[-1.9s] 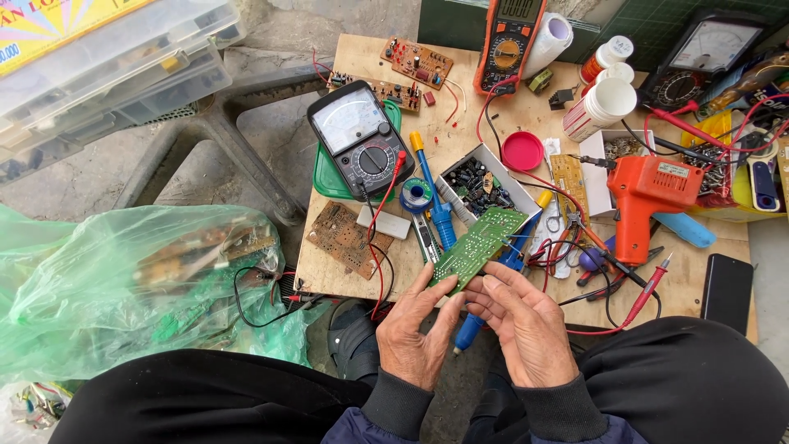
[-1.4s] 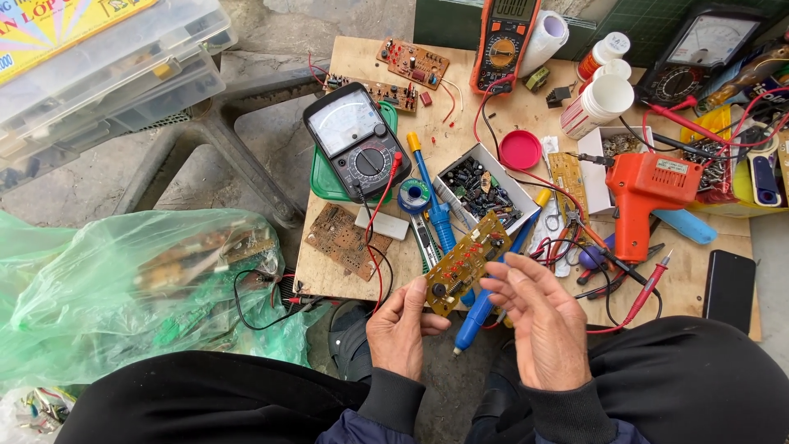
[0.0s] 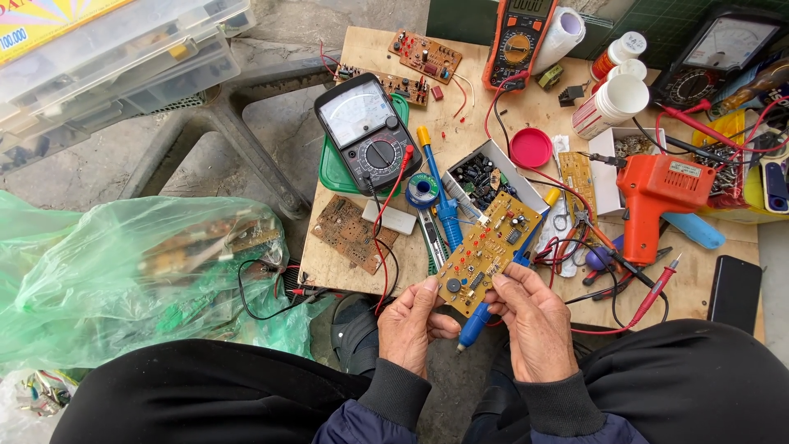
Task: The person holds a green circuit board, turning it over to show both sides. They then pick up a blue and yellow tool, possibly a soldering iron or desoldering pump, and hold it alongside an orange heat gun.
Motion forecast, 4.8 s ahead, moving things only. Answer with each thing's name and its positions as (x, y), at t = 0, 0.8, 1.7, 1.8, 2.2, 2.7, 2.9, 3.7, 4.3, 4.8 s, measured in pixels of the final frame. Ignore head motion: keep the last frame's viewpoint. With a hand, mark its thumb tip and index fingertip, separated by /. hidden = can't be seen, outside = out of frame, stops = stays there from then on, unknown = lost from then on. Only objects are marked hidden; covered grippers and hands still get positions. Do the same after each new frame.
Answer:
green and tan circuit board: (487, 253) (489, 251) (504, 250) (504, 253) (520, 252) stops
left hand: (431, 283)/(445, 290) (427, 281)/(442, 282) (451, 294)/(461, 276) (453, 296)/(463, 278) (436, 289)/(440, 271) (451, 296)/(454, 283) stops
right hand: (500, 279)/(501, 265) (500, 279)/(502, 266) (519, 263)/(497, 241) (506, 270)/(501, 253) (514, 274)/(521, 247) (507, 276)/(517, 249) (504, 276)/(515, 255) (502, 277)/(514, 258) (504, 280)/(516, 254) (498, 287)/(513, 249)

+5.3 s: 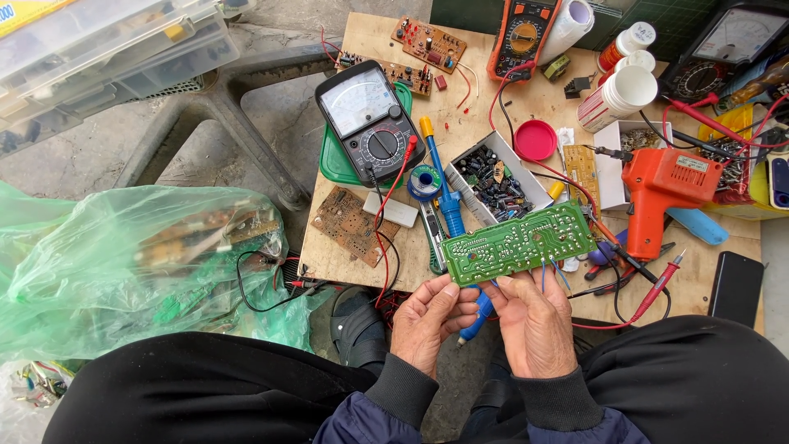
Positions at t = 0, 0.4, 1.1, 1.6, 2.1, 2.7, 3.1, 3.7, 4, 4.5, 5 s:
left hand: (453, 289)/(458, 279) (453, 289)/(458, 279) (454, 290)/(455, 279) (439, 279)/(440, 267) stops
right hand: (502, 281)/(519, 238) (502, 280)/(519, 240) (500, 279)/(516, 239) (498, 277)/(507, 247) (496, 278)/(505, 250) stops

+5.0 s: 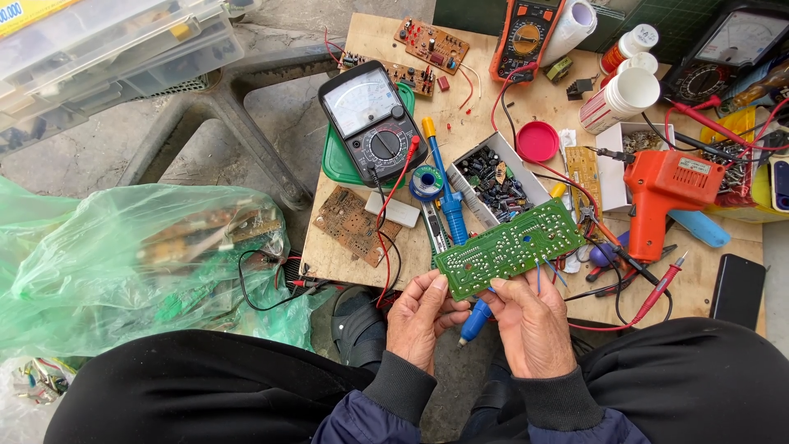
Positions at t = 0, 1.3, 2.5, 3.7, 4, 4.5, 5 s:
green and tan circuit board: (509, 249) (509, 249) (527, 259) (512, 247) (511, 246) (517, 248) (517, 252)
left hand: (442, 282)/(443, 273) (441, 282)/(443, 273) (442, 284)/(452, 279) (459, 289)/(459, 280) (458, 289)/(458, 280) (454, 289)/(443, 271) (476, 289)/(476, 270)
right hand: (496, 280)/(506, 254) (495, 282)/(504, 250) (505, 279)/(502, 228) (517, 269)/(508, 260) (515, 270)/(505, 260) (514, 271)/(506, 266) (521, 267)/(512, 258)

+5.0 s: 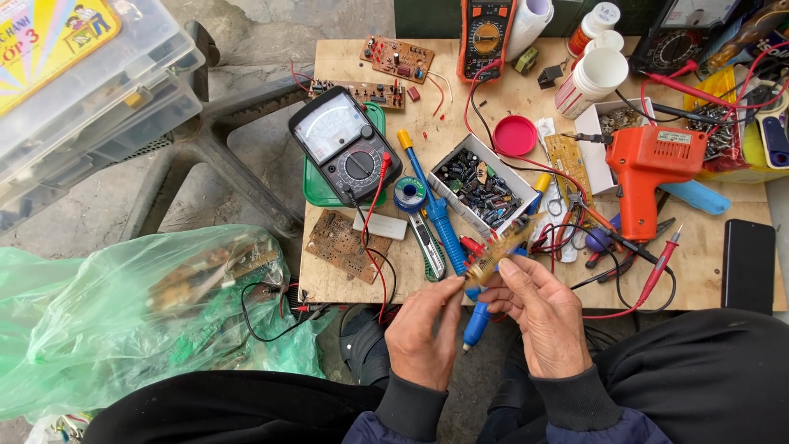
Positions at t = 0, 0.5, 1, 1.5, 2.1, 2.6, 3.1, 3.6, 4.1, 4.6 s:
green and tan circuit board: (498, 254) (469, 251) (478, 249) (478, 245) (482, 244) (481, 244) (497, 194) (501, 175) stops
left hand: (461, 296)/(458, 278) (430, 288)/(427, 278) (436, 292)/(434, 282) (443, 297)/(437, 284) (445, 297)/(441, 282) (452, 300)/(443, 287) (458, 241)/(442, 234) (464, 217)/(449, 214) (439, 231)/(436, 222) (437, 245)/(429, 226)
right hand: (504, 268)/(497, 258) (490, 274)/(484, 274) (481, 279)/(473, 273) (485, 278)/(485, 264) (489, 276)/(490, 263) (488, 278)/(488, 264) (479, 274)/(481, 258) (489, 286)/(484, 272) (746, 285)/(713, 264) outside

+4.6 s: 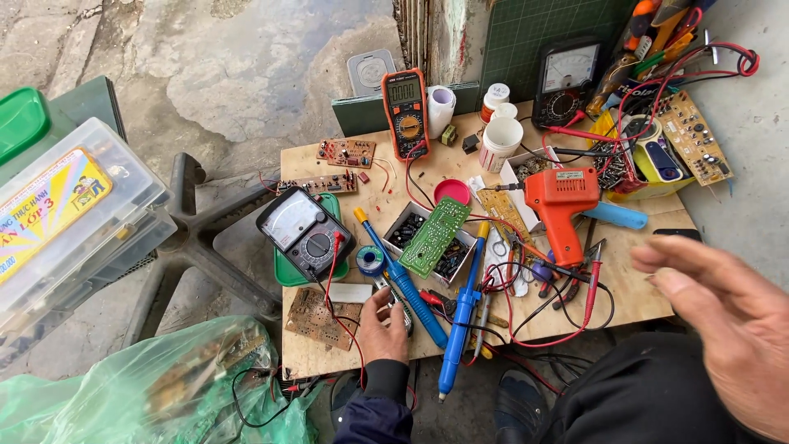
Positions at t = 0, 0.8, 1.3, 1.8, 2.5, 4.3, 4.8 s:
blue and yellow desoldering pump: (397, 270) (388, 268) (476, 356) (434, 399) (440, 414) (443, 206) (298, 275)
left hand: (397, 306)/(389, 290) (399, 279)/(390, 291) (448, 361)/(453, 330) (422, 396)/(431, 353) (445, 419)/(453, 370) (457, 231)/(416, 219) (331, 271)/(328, 262)
right hand: (666, 276)/(647, 242) (610, 250)/(591, 241) (644, 228)/(560, 248) (472, 327)/(437, 351) (436, 352)/(402, 378) (727, 405)/(669, 402) (535, 232)/(557, 241)

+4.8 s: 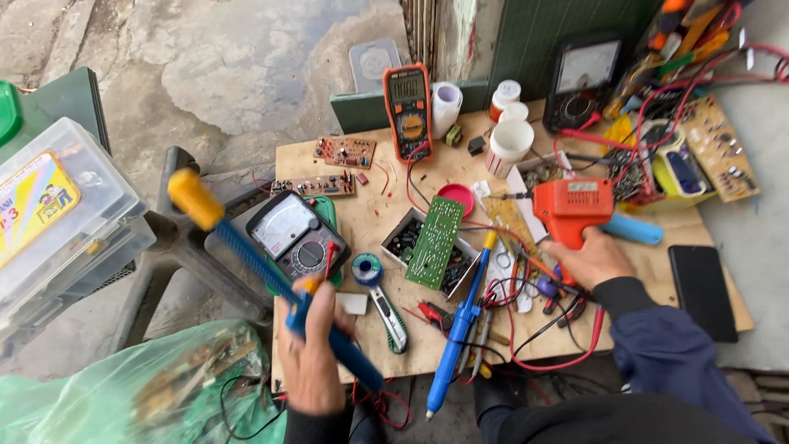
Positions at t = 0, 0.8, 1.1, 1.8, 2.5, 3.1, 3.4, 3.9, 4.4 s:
blue and yellow desoldering pump: (290, 294) (276, 306) (260, 287) (293, 265) (298, 268) stops
orange soldering gun: (572, 215) (652, 268) (561, 304) (529, 315) (521, 311) (515, 321) (518, 313) (526, 340) (506, 334)
left hand: (325, 289)/(323, 277) (320, 279)/(315, 278) (307, 250)/(306, 266) (347, 232)/(338, 240) (359, 235)/(344, 243) stops
right hand: (545, 241)/(568, 251) (588, 292)/(624, 248) (585, 303)/(531, 297) (519, 338)/(492, 318) (512, 336)/(487, 312) (495, 341)/(486, 316) (495, 338)/(484, 314) (526, 366)/(520, 335) (503, 346)/(503, 313)

